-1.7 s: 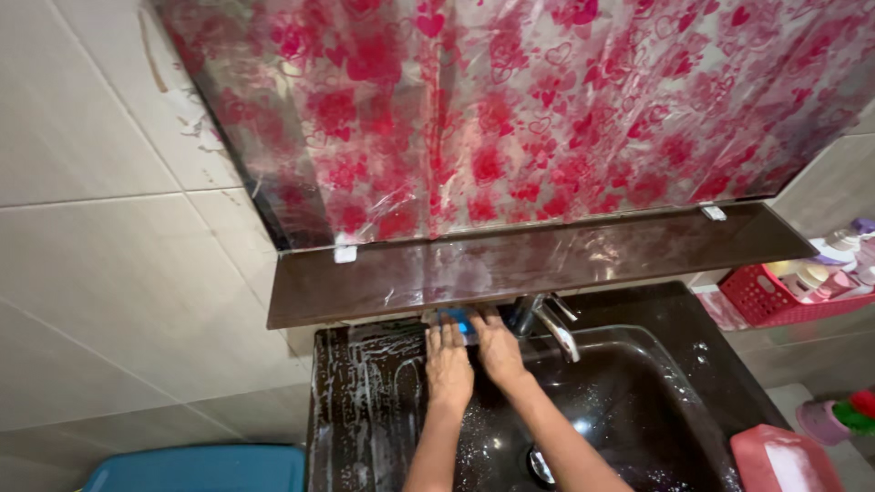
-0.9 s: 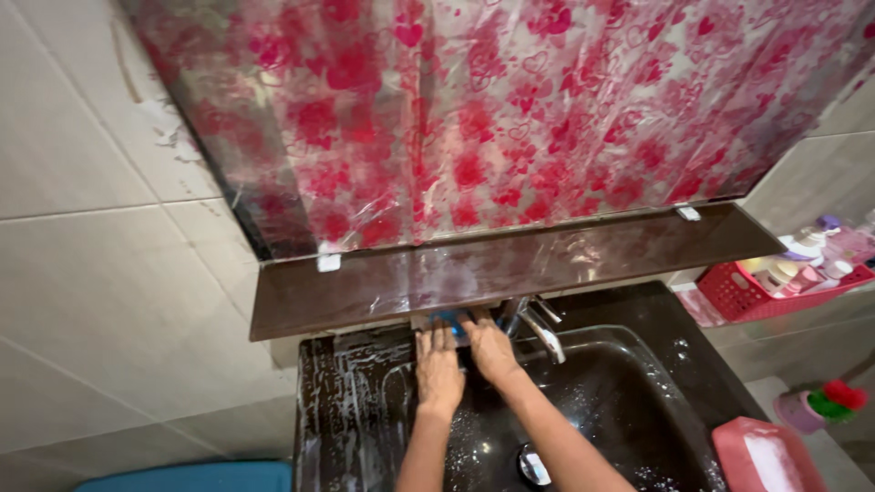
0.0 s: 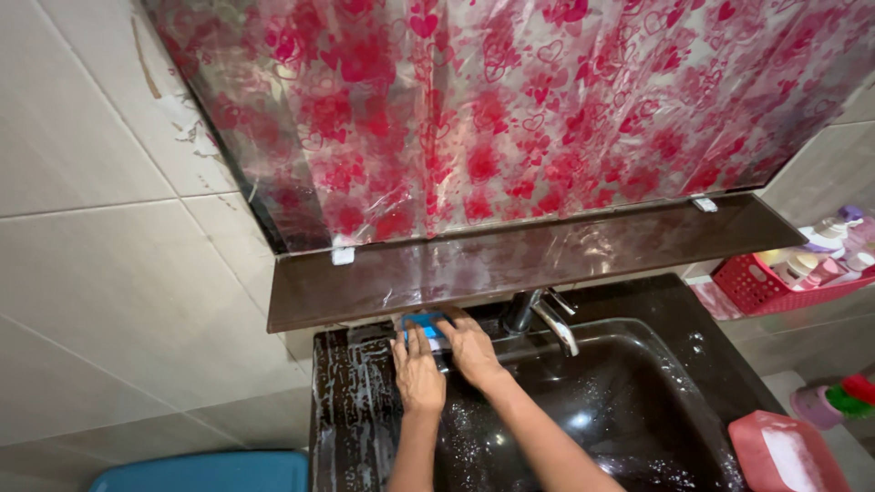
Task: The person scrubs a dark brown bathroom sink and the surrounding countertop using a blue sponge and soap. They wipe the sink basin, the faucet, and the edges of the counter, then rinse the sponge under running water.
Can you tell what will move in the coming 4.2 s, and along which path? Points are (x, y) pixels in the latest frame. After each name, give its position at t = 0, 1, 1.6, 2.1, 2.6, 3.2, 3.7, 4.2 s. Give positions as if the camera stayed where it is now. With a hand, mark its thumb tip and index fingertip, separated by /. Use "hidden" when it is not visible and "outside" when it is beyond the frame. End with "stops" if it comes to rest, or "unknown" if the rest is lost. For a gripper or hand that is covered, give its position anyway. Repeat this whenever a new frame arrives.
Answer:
blue scrubbing sponge with pale pink cloth: (422, 328) (410, 333) (460, 327) (441, 330) (439, 347) (446, 347) (456, 347) (454, 351)
left hand: (427, 362)/(414, 324) (405, 374)/(398, 328) (459, 362)/(455, 324) (429, 363)/(431, 328) (425, 375)/(429, 340) (446, 381)/(445, 339) (459, 377)/(452, 336) (458, 395)/(447, 356)
right hand: (457, 342)/(438, 318) (439, 356)/(417, 320) (494, 342)/(469, 308) (460, 337)/(446, 310) (463, 353)/(445, 332) (473, 357)/(456, 330) (477, 358)/(465, 330) (477, 375)/(457, 345)

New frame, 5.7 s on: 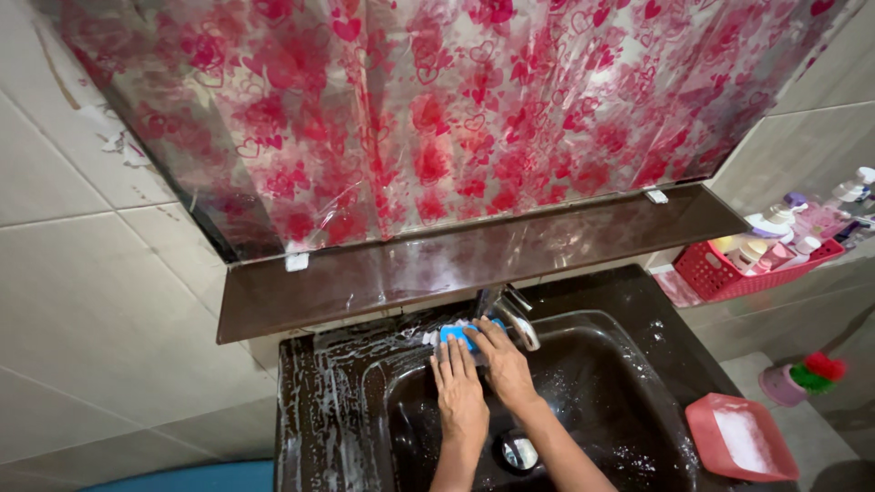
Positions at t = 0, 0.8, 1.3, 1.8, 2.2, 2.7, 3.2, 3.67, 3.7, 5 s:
blue scrubbing sponge with pale pink cloth: (462, 336) (444, 333) (414, 335) (444, 332) (421, 343) (460, 337) (435, 335) (372, 349) (373, 350) (376, 419)
left hand: (471, 386)/(457, 341) (432, 345)/(431, 316) (400, 343)/(405, 318) (433, 338)/(430, 313) (418, 376)/(417, 341) (463, 388)/(455, 338) (431, 365)/(430, 328) (360, 353)/(362, 335) (359, 353)/(361, 335) (374, 465)/(372, 422)
right hand: (488, 363)/(468, 327) (462, 328)/(440, 315) (430, 339)/(414, 315) (459, 337)/(443, 312) (453, 365)/(428, 332) (490, 356)/(467, 326) (458, 342)/(438, 316) (393, 353)/(374, 331) (392, 353)/(373, 332) (416, 443)/(382, 410)

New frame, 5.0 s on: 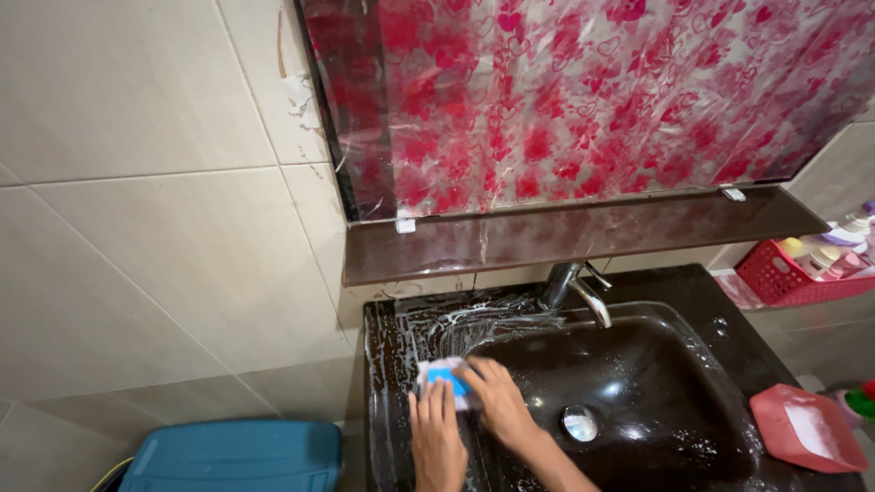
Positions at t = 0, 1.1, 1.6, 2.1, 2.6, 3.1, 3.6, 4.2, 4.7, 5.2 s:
blue scrubbing sponge with pale pink cloth: (448, 380) (404, 355) (394, 370) (379, 376) (361, 332) (351, 339) (355, 322) (351, 353) (356, 333) (353, 355)
left hand: (442, 423)/(443, 383) (404, 400)/(398, 355) (395, 416)/(387, 371) (376, 413)/(367, 377) (363, 372)/(352, 337) (365, 376)/(349, 346) (368, 355)/(357, 331) (362, 392)/(350, 358) (367, 367)/(357, 335) (368, 393)/(355, 364)
right hand: (485, 404)/(458, 370) (425, 368)/(409, 344) (428, 389)/(403, 361) (402, 393)/(387, 373) (370, 349)/(354, 327) (343, 348)/(337, 331) (343, 330)/(336, 308) (339, 369)/(332, 345) (342, 336)/(343, 316) (340, 370)/(336, 346)

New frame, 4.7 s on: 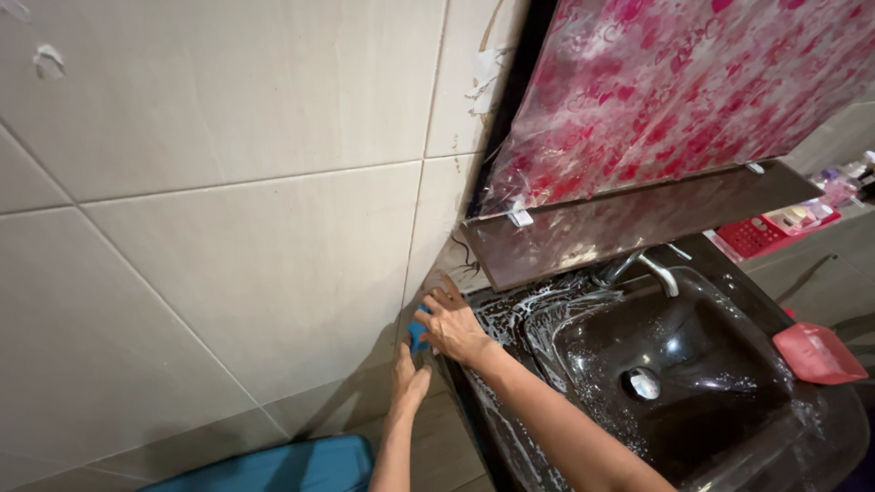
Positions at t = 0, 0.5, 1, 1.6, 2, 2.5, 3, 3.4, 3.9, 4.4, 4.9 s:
blue scrubbing sponge with pale pink cloth: (420, 333) (433, 357) (441, 365) (429, 352) (442, 390) (431, 366) (444, 396) (448, 395) (443, 387) (460, 428) (447, 395)
left hand: (426, 365)/(406, 335) (440, 392)/(419, 365) (449, 407)/(428, 373) (437, 394)/(416, 355) (457, 441)/(431, 394) (440, 401)/(423, 363) (460, 445)/(430, 400) (464, 444)/(432, 396) (462, 435)/(429, 389) (473, 483)/(442, 431) (459, 437)/(431, 391)
right hand: (422, 339)/(419, 318) (444, 374)/(435, 350) (452, 376)/(439, 354) (436, 359)/(425, 339) (447, 408)/(441, 381) (434, 368)/(431, 348) (456, 418)/(441, 386) (458, 412)/(452, 386) (452, 397)/(444, 373) (473, 451)/(468, 422) (455, 395)/(454, 376)

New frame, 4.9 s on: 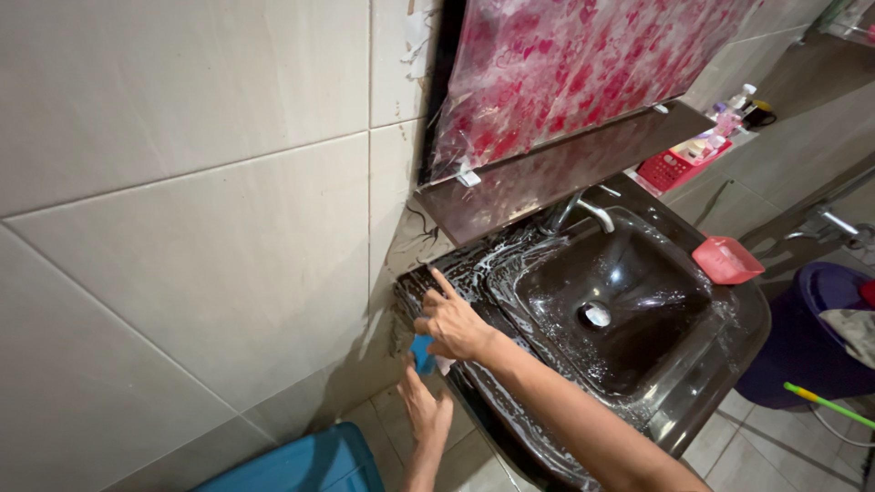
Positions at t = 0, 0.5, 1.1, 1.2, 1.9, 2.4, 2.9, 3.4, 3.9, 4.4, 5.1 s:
blue scrubbing sponge with pale pink cloth: (424, 353) (446, 386) (434, 368) (436, 371) (467, 409) (450, 382) (483, 429) (453, 386) (467, 408) (492, 436) (499, 439)
left hand: (441, 389)/(408, 355) (467, 432)/(429, 396) (445, 396)/(414, 365) (447, 398)/(414, 365) (492, 453)/(447, 418) (471, 415)/(430, 382) (513, 485)/(461, 438) (471, 421)/(431, 384) (496, 456)/(447, 413) (503, 463)/(461, 427) (529, 480)/(475, 445)
right hand: (432, 349)/(428, 332) (466, 403)/(450, 382) (444, 369)/(438, 351) (444, 370)/(438, 353) (485, 427)/(476, 403) (458, 385)/(451, 364) (508, 455)/(493, 433) (465, 391)/(460, 370) (487, 426)/(475, 405) (508, 444)/(505, 413) (533, 470)/(516, 445)

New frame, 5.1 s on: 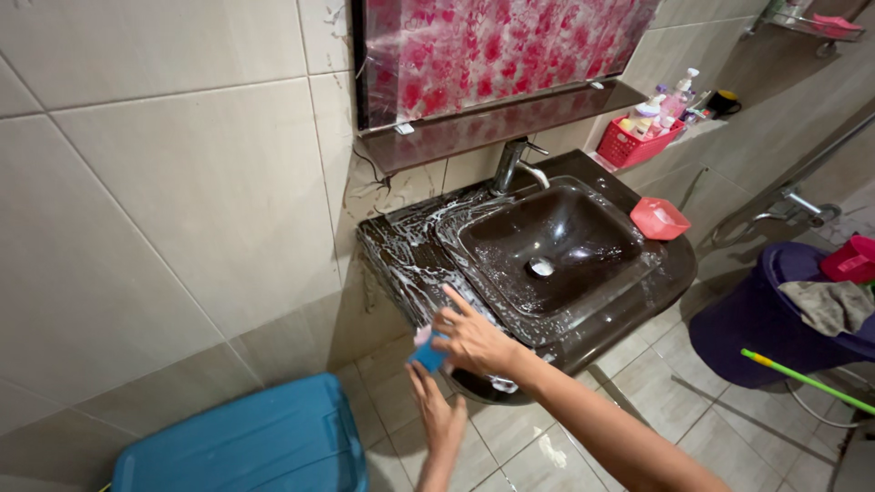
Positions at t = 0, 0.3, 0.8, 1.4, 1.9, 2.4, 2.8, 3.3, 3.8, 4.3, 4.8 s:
blue scrubbing sponge with pale pink cloth: (431, 351) (450, 391) (430, 362) (481, 403) (458, 390) (481, 395) (510, 361) (509, 361) (516, 361) (533, 372) (549, 397)
left hand: (461, 396)/(414, 362) (472, 429)/(434, 398) (446, 389)/(410, 366) (514, 445)/(466, 414) (483, 419)/(442, 397) (517, 441)/(465, 409) (510, 398)/(485, 355) (492, 364)/(492, 343) (495, 364)/(498, 341) (510, 370)/(528, 346) (531, 395)/(562, 381)
right hand: (450, 367)/(437, 347) (464, 385)/(452, 375) (442, 363)/(432, 344) (496, 407)/(490, 400) (471, 385)/(462, 372) (511, 402)/(493, 389) (535, 376)/(522, 344) (520, 383)/(531, 353) (526, 384)/(539, 354) (543, 400)/(559, 372) (540, 425)/(569, 405)

